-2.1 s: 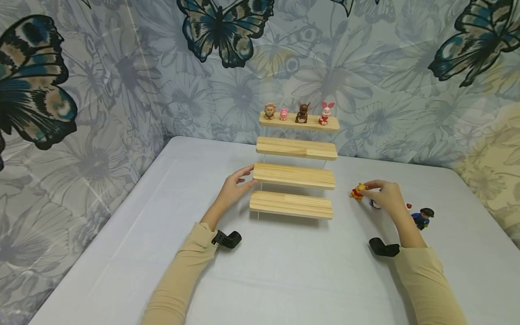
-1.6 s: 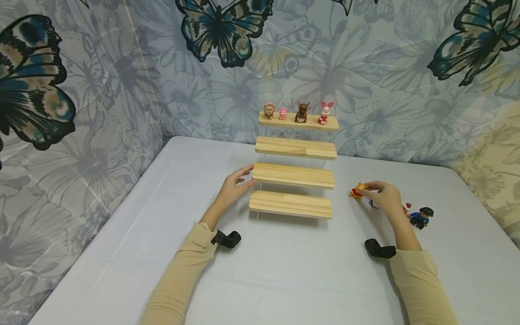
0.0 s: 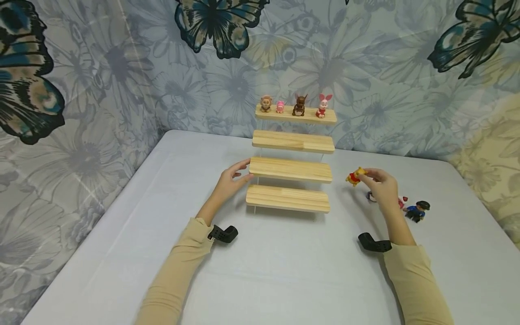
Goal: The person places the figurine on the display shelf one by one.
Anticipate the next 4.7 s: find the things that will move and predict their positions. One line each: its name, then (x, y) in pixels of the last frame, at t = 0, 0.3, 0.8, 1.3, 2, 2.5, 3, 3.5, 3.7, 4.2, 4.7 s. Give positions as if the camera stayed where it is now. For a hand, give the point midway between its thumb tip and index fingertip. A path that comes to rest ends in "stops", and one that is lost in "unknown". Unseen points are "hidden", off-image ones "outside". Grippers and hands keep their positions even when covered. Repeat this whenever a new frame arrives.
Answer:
yellow bear figurine in red shirt: (355, 177) (355, 174) (352, 170) (352, 162) (341, 151) (327, 144) (316, 139) (306, 136) (299, 136) (286, 134) (277, 133)
right hand: (370, 172) (371, 168) (369, 164) (370, 156) (357, 144) (340, 136) (328, 133) (317, 128) (311, 127) (297, 125) (287, 124)

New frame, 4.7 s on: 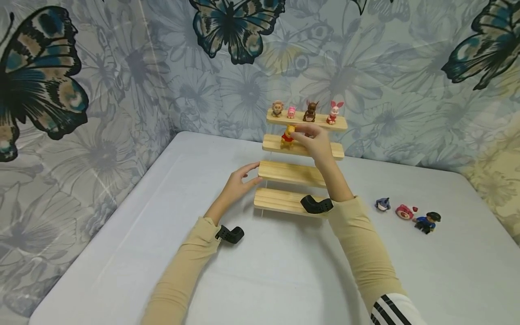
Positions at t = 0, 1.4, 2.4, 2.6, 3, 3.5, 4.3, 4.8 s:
yellow bear figurine in red shirt: (288, 137) (276, 136) stops
right hand: (298, 129) (286, 129) (287, 131) (288, 135) (291, 141) (299, 145) (335, 158) (354, 165)

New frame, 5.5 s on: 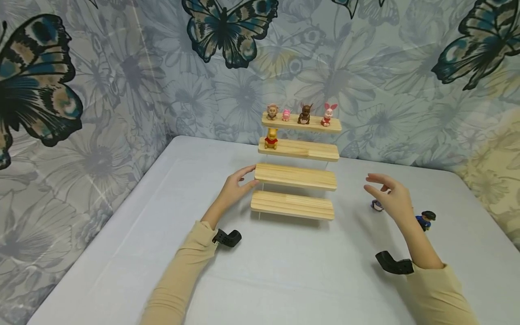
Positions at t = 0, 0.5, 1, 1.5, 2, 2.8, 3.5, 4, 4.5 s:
blue-purple donkey figurine: (377, 205) (377, 205) (378, 204) (377, 204) (377, 203) (378, 203) (378, 200) (378, 191) (376, 185)
right hand: (375, 181) (387, 193) (391, 197) (388, 200) (387, 200) (387, 203) (387, 199) (387, 190) (387, 184)

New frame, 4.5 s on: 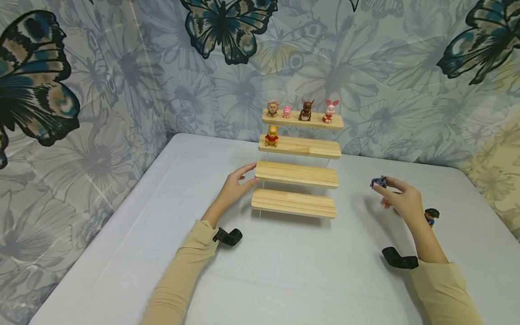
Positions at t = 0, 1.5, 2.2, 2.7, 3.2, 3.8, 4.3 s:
blue-purple donkey figurine: (379, 183) (365, 163) (355, 154) (339, 147) (321, 141) (301, 140) (292, 141)
right hand: (390, 182) (378, 164) (368, 155) (349, 144) (329, 138) (311, 136) (300, 137)

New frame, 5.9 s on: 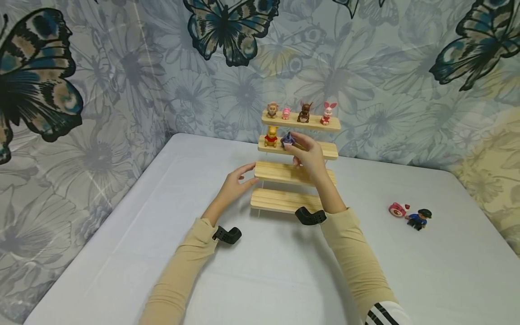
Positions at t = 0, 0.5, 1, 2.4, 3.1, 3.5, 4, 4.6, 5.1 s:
right hand: (295, 137) (296, 138) (297, 137) (331, 152) (366, 159) (375, 166) (391, 177) (405, 187) (406, 192)

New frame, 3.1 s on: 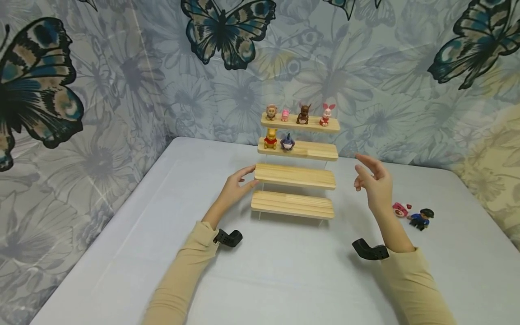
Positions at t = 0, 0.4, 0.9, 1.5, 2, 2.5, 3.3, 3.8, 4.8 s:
right hand: (365, 160) (374, 166) (391, 177) (405, 187) (407, 192) (412, 196) (412, 204) (412, 206) (409, 208)

